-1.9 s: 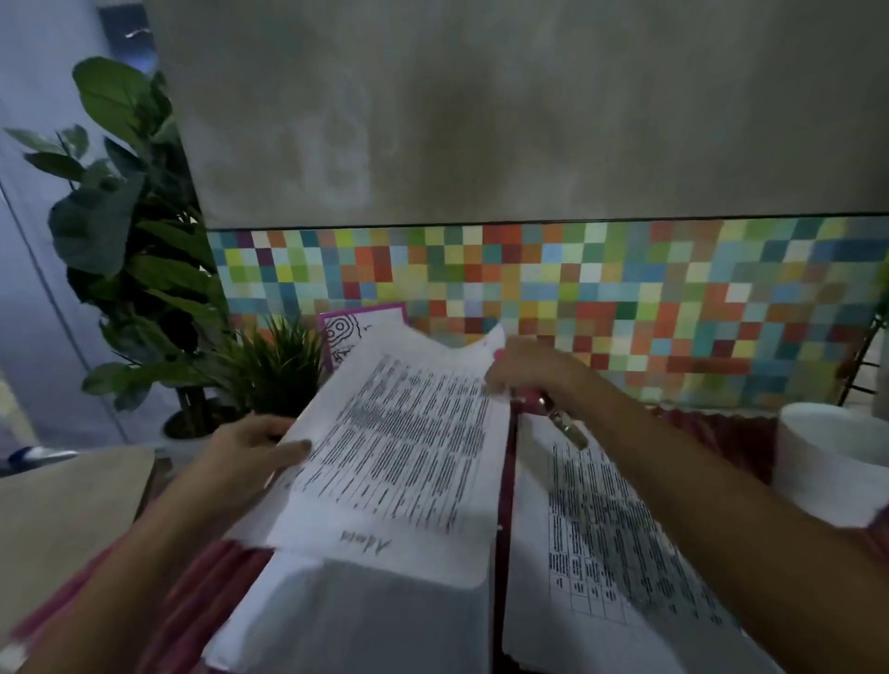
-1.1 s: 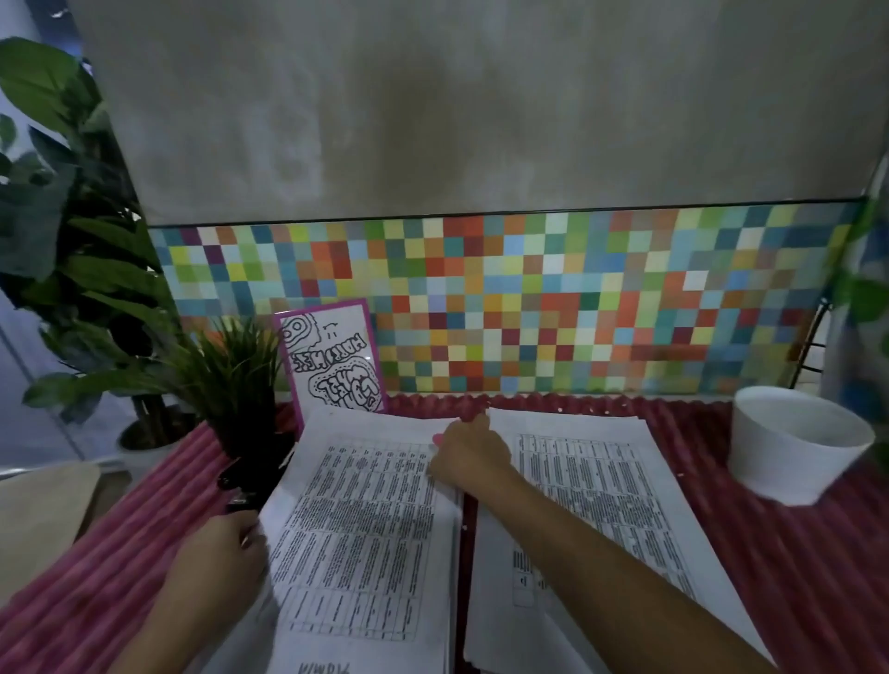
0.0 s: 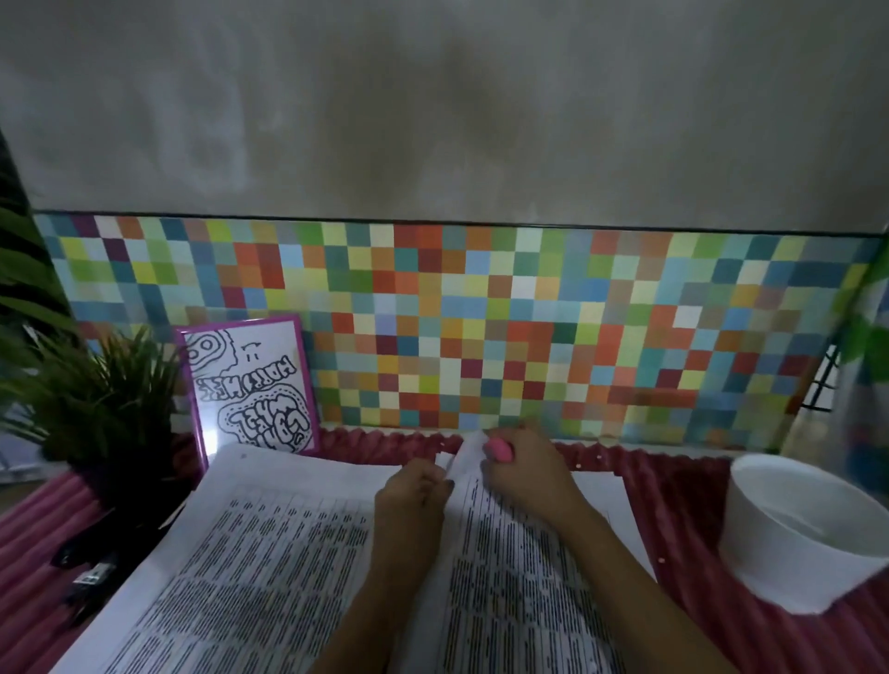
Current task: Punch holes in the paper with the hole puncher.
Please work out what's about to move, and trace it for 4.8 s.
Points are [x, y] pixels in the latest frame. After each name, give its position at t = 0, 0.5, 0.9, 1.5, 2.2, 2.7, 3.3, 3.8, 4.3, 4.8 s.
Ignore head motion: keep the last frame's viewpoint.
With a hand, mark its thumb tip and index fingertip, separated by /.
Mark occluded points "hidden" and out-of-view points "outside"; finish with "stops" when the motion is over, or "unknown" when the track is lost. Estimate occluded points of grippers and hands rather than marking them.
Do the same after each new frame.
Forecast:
pink-handled hole puncher: [499, 449] [516, 419] [518, 419] [495, 417] [496, 421] [493, 423] [482, 420] [496, 424] [483, 438] [492, 423]
printed sheet: [521, 570] [505, 580] [507, 584] [504, 594] [503, 606] [501, 601] [497, 606] [495, 603] [503, 618] [520, 617]
left hand: [442, 483]/[445, 493] [457, 479]/[446, 473] [459, 478]/[451, 472] [449, 456]/[448, 439] [455, 462]/[442, 467] [446, 458]/[439, 465] [449, 460]/[437, 472] [450, 445]/[438, 443] [445, 445]/[463, 446] [448, 445]/[461, 430]
right hand: [489, 459]/[485, 457] [483, 428]/[486, 426] [484, 430]/[491, 430] [454, 436]/[469, 432] [454, 436]/[464, 425] [451, 438]/[464, 431] [469, 434]/[476, 445] [463, 452]/[493, 445] [461, 453]/[477, 465] [476, 438]/[463, 434]

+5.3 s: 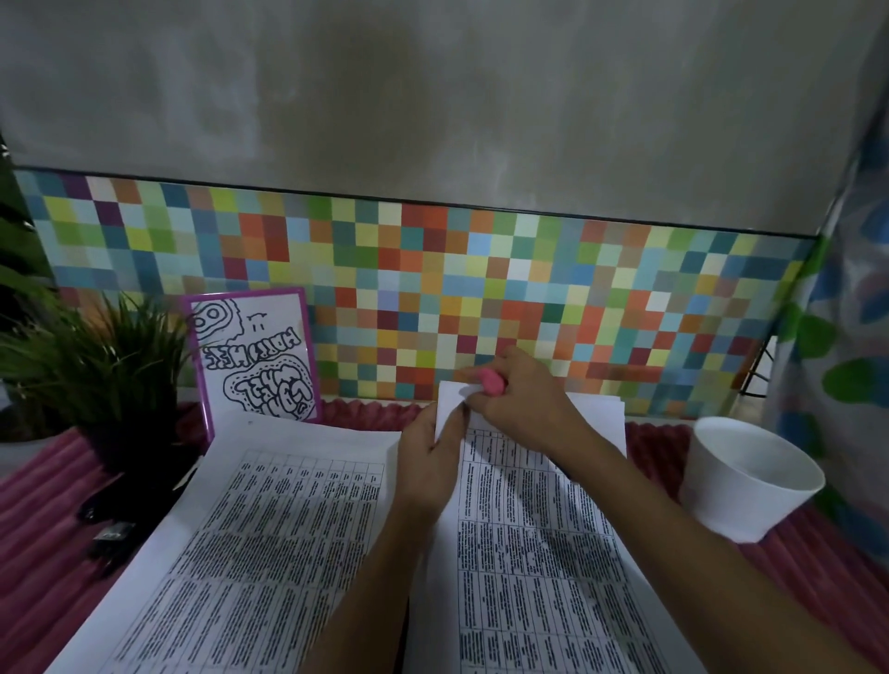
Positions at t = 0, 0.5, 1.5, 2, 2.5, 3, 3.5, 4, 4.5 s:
pink-handled hole puncher: [493, 382] [494, 370] [515, 326] [502, 334] [500, 337] [538, 352] [560, 354] [560, 351] [559, 364]
printed sheet: [535, 545] [534, 545] [528, 548] [527, 548] [526, 547] [526, 551] [537, 554] [534, 554] [527, 561]
left hand: [462, 402]/[475, 390] [454, 397]/[474, 415] [467, 411]/[477, 424] [465, 410]/[470, 432] [463, 410]/[468, 431] [447, 401]/[457, 428] [453, 406]/[460, 438] [479, 410]/[481, 406] [495, 420]/[478, 444]
right hand: [463, 382]/[459, 372] [475, 376]/[485, 390] [511, 296]/[520, 261] [520, 258]/[489, 274] [513, 270]/[502, 292] [535, 292]/[522, 289] [559, 294]/[551, 300] [570, 290]/[570, 307] [559, 311]/[540, 290]

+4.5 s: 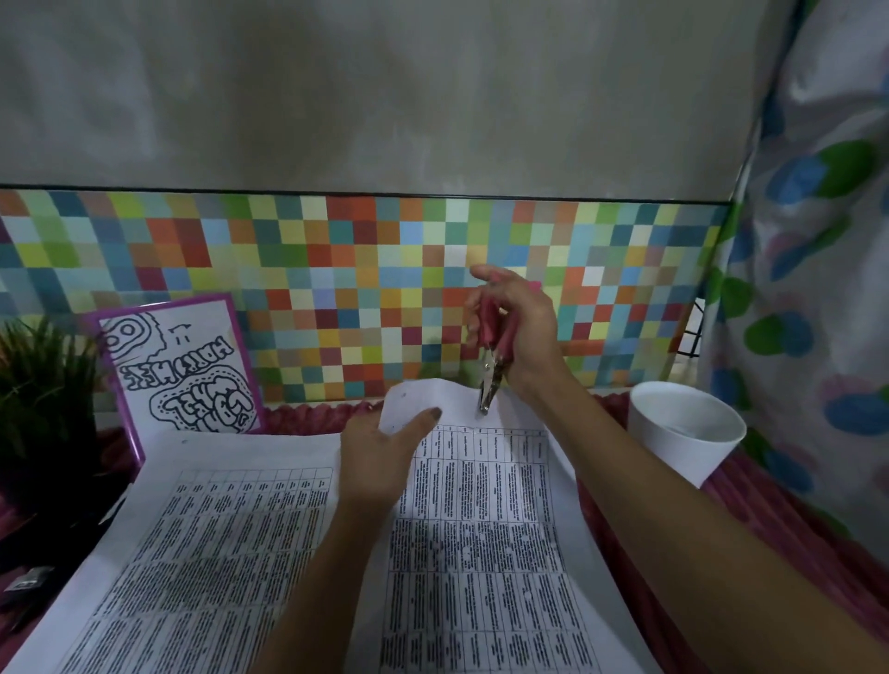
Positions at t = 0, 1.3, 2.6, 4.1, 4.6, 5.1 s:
pink-handled hole puncher: [493, 347] [479, 372] [531, 347] [580, 408] [669, 381] [559, 317]
printed sheet: [475, 545] [478, 567] [482, 562] [484, 491] [498, 328] [366, 326]
left hand: [437, 409]/[423, 435] [451, 420]/[455, 424] [507, 398]/[506, 390] [506, 333]/[485, 308] [393, 385]/[389, 369] [236, 356]/[243, 349]
right hand: [487, 294]/[469, 274] [475, 322]/[466, 306] [530, 286]/[519, 293] [538, 424]/[571, 429] [597, 302]/[619, 324] [492, 266]/[513, 286]

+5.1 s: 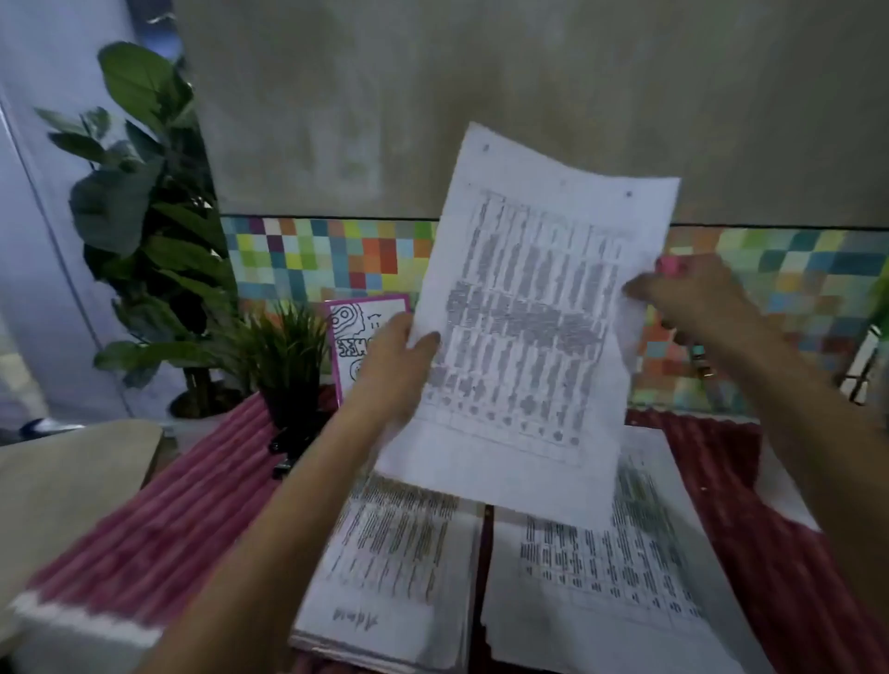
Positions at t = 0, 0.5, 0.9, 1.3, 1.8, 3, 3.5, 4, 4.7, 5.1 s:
pink-handled hole puncher: [688, 327] [476, 435] [477, 437] [574, 407] [568, 413] [565, 375] [591, 324] [564, 322] [559, 331] [559, 341]
printed sheet: [525, 320] [387, 502] [393, 499] [397, 464] stops
printed sheet: [611, 570] [611, 570] [611, 570] [611, 570] [593, 442] [568, 426] [566, 396] [553, 394] stops
left hand: [434, 333]/[435, 330] [317, 499]/[312, 497] [309, 492]/[300, 503] [507, 425]/[514, 429] [522, 435]/[533, 433] [528, 402]/[533, 398] [539, 390]/[544, 392] [542, 387]/[549, 403] stops
right hand: [629, 282]/[647, 298] [470, 459]/[483, 455] [474, 445]/[491, 434] [568, 423]/[578, 429] [561, 436]/[571, 432] [550, 389]/[570, 389] [580, 297]/[587, 271] [562, 286]/[561, 272] [559, 278]/[554, 290] [554, 297]/[541, 286]

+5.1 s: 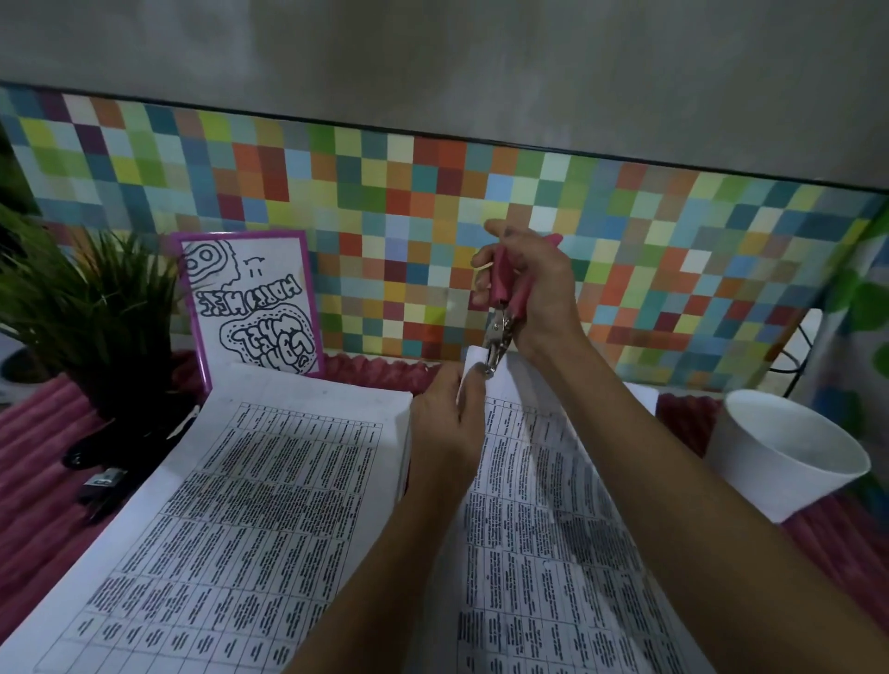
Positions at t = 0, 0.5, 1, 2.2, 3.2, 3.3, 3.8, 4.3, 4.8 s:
pink-handled hole puncher: [503, 306] [574, 314] [579, 315] [607, 320] [640, 321] [642, 319] [638, 327] [672, 366] [831, 376]
printed sheet: [545, 525] [539, 517] [545, 520] [525, 520] [538, 521] [552, 527] [556, 510] [577, 453] [645, 278]
left hand: [474, 368]/[482, 393] [456, 361]/[466, 395] [465, 361]/[472, 398] [478, 377]/[440, 412] [506, 336]/[462, 267] [587, 351]/[582, 309] [605, 372]/[600, 378] [609, 278]/[606, 287] [505, 294]/[465, 275]
right hand: [501, 246]/[483, 230] [579, 261]/[567, 252] [586, 258]/[580, 255] [611, 271]/[596, 240] [645, 266]/[651, 269] [645, 266]/[651, 269] [648, 278]/[642, 251] [621, 380]/[635, 386] [771, 264]/[782, 279]

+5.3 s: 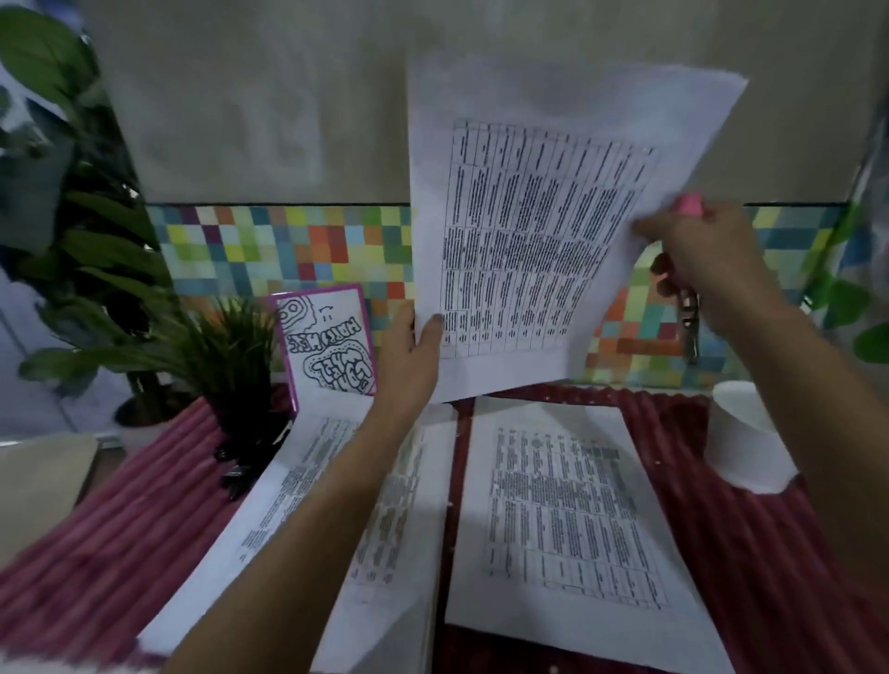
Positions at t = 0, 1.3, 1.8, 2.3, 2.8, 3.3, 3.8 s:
pink-handled hole puncher: [689, 285] hidden [527, 388] [537, 386] [564, 378] [541, 358] [540, 365]
printed sheet: [535, 239] [355, 463] stops
printed sheet: [563, 511] [563, 511] [563, 511] [544, 474] stops
left hand: [436, 316]/[437, 312] [313, 456]/[312, 441] [479, 429]/[477, 411] [499, 432]/[482, 418] [500, 403]/[501, 410] [496, 393]/[495, 411] [495, 393]/[495, 398]
right hand: [633, 217]/[641, 224] [478, 408]/[489, 397] [516, 407]/[525, 405] [524, 403]/[532, 404] [538, 397]/[545, 395] [516, 371]/[530, 378] [518, 373]/[526, 366]

